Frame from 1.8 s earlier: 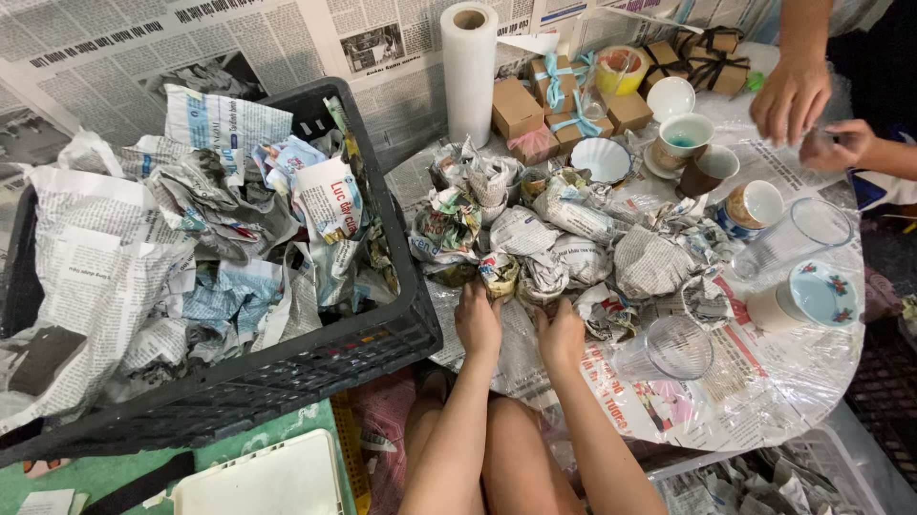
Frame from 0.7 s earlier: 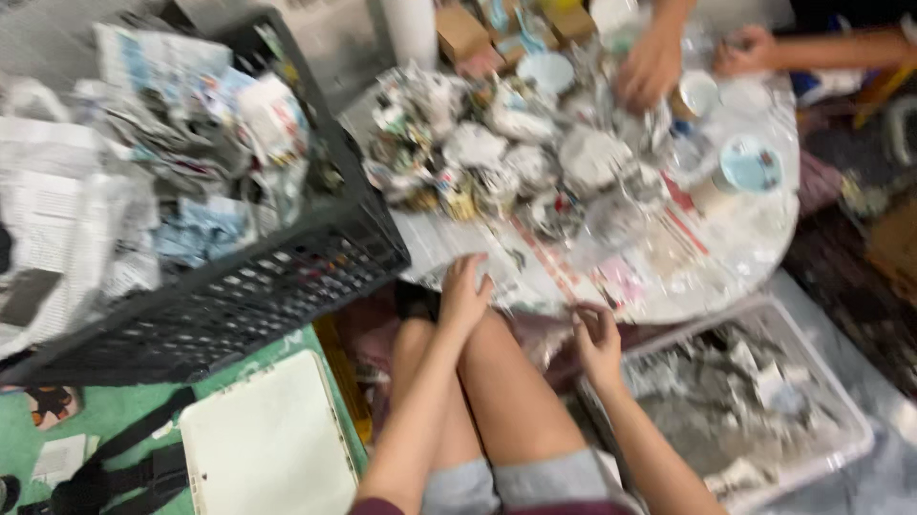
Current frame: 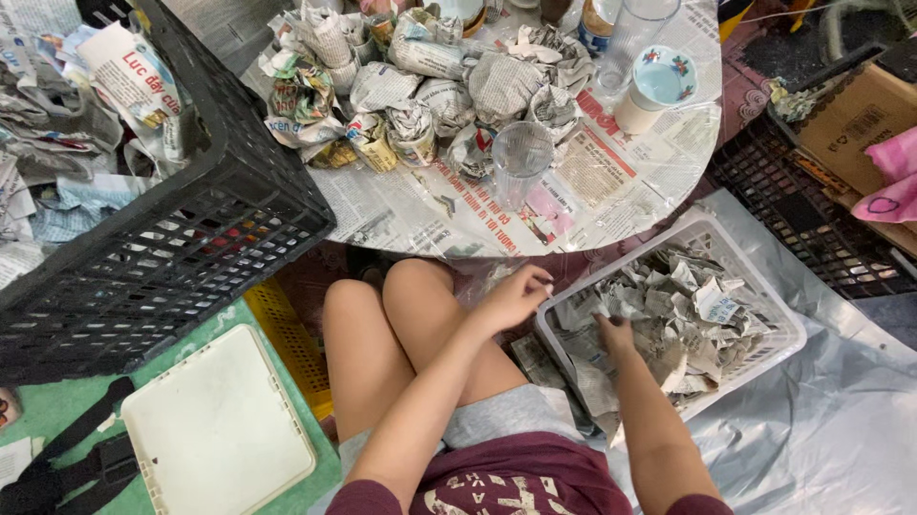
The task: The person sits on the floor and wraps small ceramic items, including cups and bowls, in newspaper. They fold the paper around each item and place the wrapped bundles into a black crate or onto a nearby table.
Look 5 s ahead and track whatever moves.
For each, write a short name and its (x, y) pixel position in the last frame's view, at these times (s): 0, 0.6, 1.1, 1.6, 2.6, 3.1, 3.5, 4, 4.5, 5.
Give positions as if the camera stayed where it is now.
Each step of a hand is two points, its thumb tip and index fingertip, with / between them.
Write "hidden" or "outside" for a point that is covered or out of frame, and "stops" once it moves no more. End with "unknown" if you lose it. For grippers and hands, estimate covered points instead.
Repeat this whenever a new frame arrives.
green printed newspaper sheet: (613, 303) (570, 286) (416, 290) (374, 338) (408, 306) (385, 348) (377, 335) (384, 342) (380, 335) (360, 354)
tall clear drinking glass: (519, 164) (519, 164) (519, 164) (519, 164) (519, 164) (519, 164) (520, 167) (532, 214) (399, 341) (394, 343)
left hand: (549, 290)/(546, 279) (564, 329)/(544, 286) (401, 323)/(412, 306) (372, 364)/(306, 346) (227, 383)/(227, 369) (424, 326)/(392, 299) (452, 329)/(422, 291) (463, 334)/(437, 294) (450, 329)/(426, 303) (354, 333)/(338, 303)
right hand: (590, 307)/(608, 311) (590, 288)/(587, 284) (449, 329)/(453, 298) (418, 332)/(430, 330) (459, 273)/(470, 264) (461, 288)/(468, 272) (495, 194)/(550, 166) (502, 232)/(553, 200) (401, 323)/(402, 309) (393, 337)/(401, 312)

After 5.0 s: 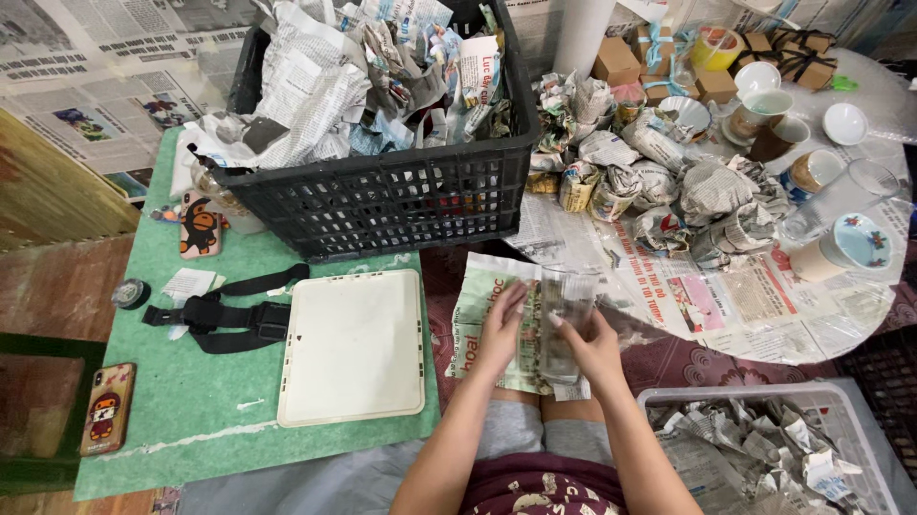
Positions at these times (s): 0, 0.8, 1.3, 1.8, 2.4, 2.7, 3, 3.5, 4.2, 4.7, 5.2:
green printed newspaper sheet: (516, 326) (531, 324) (535, 321) (542, 326) (515, 329) (520, 328) (533, 318) (531, 324) (551, 315) stops
tall clear drinking glass: (565, 326) (558, 326) (555, 324) (543, 330) (532, 328) (530, 327) (541, 314) (539, 316) (556, 320) stops
left hand: (521, 308)/(519, 280) (539, 317)/(498, 282) (550, 316)/(501, 280) (551, 323)/(503, 286) (491, 310)/(468, 293) (498, 330)/(491, 326) (542, 328)/(535, 326) (495, 322)/(486, 298) (571, 352)/(564, 310) (563, 351)/(566, 323) (564, 352)/(549, 324)
right hand: (560, 324)/(568, 310) (536, 349)/(559, 313) (568, 394)/(575, 338) (588, 359)/(602, 337) (530, 363)/(542, 322) (546, 351)/(542, 334) (566, 356)/(568, 326) (570, 352)/(567, 319) (585, 343)/(588, 316) (565, 299)/(581, 275) (539, 301)/(554, 272)

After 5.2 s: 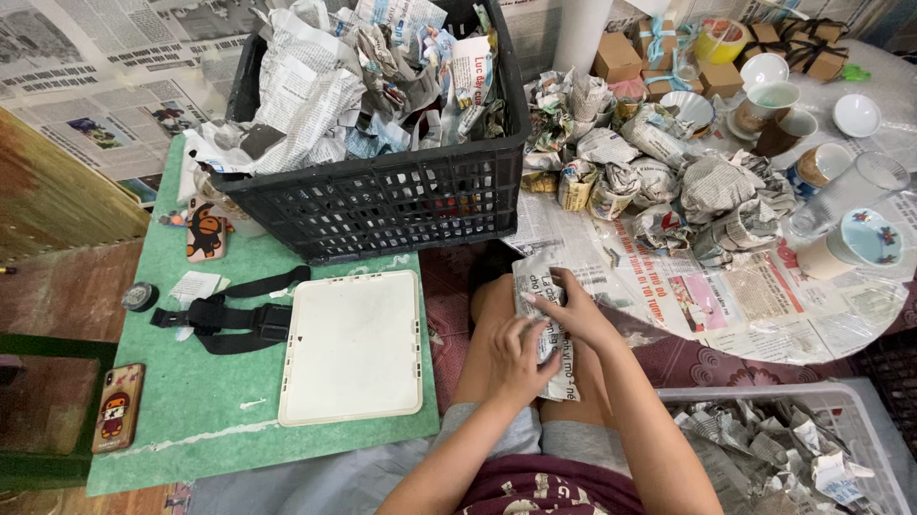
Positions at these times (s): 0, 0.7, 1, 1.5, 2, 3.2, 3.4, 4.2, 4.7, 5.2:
green printed newspaper sheet: (545, 320) (546, 311) (550, 301) (560, 296) (557, 294) (536, 289) (530, 285) (522, 288) (519, 286) (524, 302)
tall clear drinking glass: (545, 326) (546, 317) (550, 307) (560, 301) (557, 300) (536, 292) (531, 288) (522, 290) (520, 289) (524, 305)
crumpled grey newspaper wad: hidden hidden hidden hidden hidden (389, 66) (389, 66) (393, 13) (454, 17) (494, 235)
left hand: (558, 351)/(542, 322) (547, 346)/(524, 318) (555, 343)/(524, 328) (556, 325)/(527, 291) (563, 329)/(569, 306) (555, 325)/(531, 310) (549, 325)/(517, 302) (532, 319)/(503, 286) (536, 319)/(512, 289) (544, 326)/(515, 311)
right hand: (534, 299)/(550, 270) (528, 304)/(578, 284) (529, 309)/(582, 272) (542, 313)/(583, 279) (527, 312)/(585, 244) (549, 282)/(540, 275) (533, 246)/(523, 233) (425, 28)/(443, 2) (507, 3)/(505, 6) (537, 239)/(523, 212)

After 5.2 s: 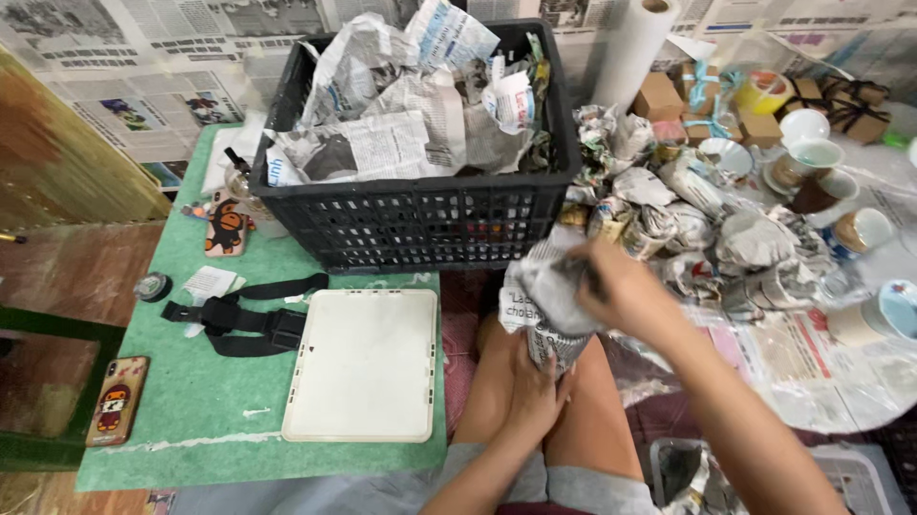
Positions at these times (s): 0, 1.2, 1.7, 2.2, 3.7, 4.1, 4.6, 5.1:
green printed newspaper sheet: (555, 343) (576, 351) (583, 353) (590, 347) (799, 345) (850, 329) (899, 318) (836, 251)
tall clear drinking glass: (555, 346) (575, 353) (581, 354) (590, 350) (799, 345) (850, 329) (899, 318) (836, 251)
crumpled grey newspaper wad: (552, 286) (578, 325) (590, 334) (593, 331) hidden hidden hidden hidden
left hand: (570, 369)/(548, 355) (579, 371)/(549, 328) (580, 366)/(545, 327) (584, 364)/(547, 328) (775, 368)/(757, 315) (815, 372)/(799, 318) (833, 372)/(838, 320) (733, 336)/(741, 317)
right hand: (584, 287)/(573, 258) (578, 341)/(575, 337) (585, 339)/(582, 328) (580, 367)/(587, 300) (797, 373)/(771, 355) (786, 379)/(843, 357) (790, 354)/(833, 358) (787, 292)/(790, 290)

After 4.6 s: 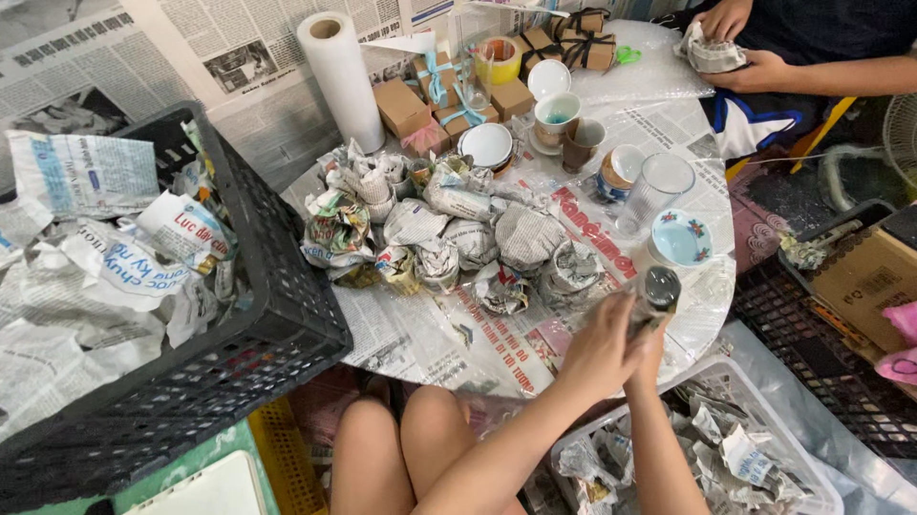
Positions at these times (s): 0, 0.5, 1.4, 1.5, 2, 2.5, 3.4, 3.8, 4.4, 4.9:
green printed newspaper sheet: (652, 300) (607, 222) (585, 191) stops
tall clear drinking glass: (652, 300) (607, 222) (585, 191) stops
light blue floral bowl: (681, 237) (681, 237) (681, 237) (681, 237) (694, 237) (634, 289) (629, 284) (629, 284) (649, 273) (651, 272)
small cream cup: (649, 255) (649, 255) (649, 255) (649, 255) (649, 255) (649, 255) (703, 260) (540, 340) (476, 327) (415, 321)
left hand: (640, 352)/(623, 297) (556, 340)/(557, 315) (577, 332)/(571, 292) (580, 334)/(571, 298) (569, 342)/(572, 314) (571, 342)/(569, 311) (573, 352)/(571, 321) (537, 348)/(553, 342) (473, 330)/(470, 317) (395, 325)/(408, 316)
right hand: (617, 322)/(652, 308) (598, 253)/(601, 248) (628, 268)/(630, 264) (642, 277)/(666, 269) (672, 267)/(676, 258) (623, 319)/(626, 307) (695, 281)/(707, 275) (554, 381)/(559, 358) (646, 282)/(661, 275) (462, 343)/(487, 301)

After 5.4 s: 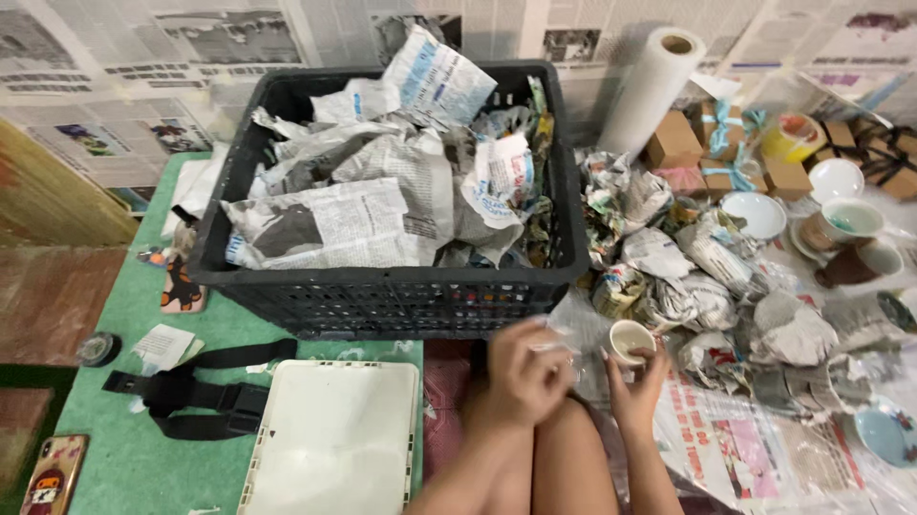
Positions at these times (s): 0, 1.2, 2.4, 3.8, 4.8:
small cream cup: (630, 348) hidden (671, 419) stops
black-and-white newspaper sheet: (415, 179) (515, 284) (548, 443) (455, 492) (556, 490)
left hand: (564, 357)/(563, 354) (486, 345)/(482, 321) (527, 502)/(492, 439) (458, 476)/(440, 456) (564, 505)/(547, 457)
right hand: (608, 356)/(634, 350) (609, 420)/(675, 375) (660, 484)/(669, 470) (652, 506)/(651, 487) (628, 495)/(616, 466)

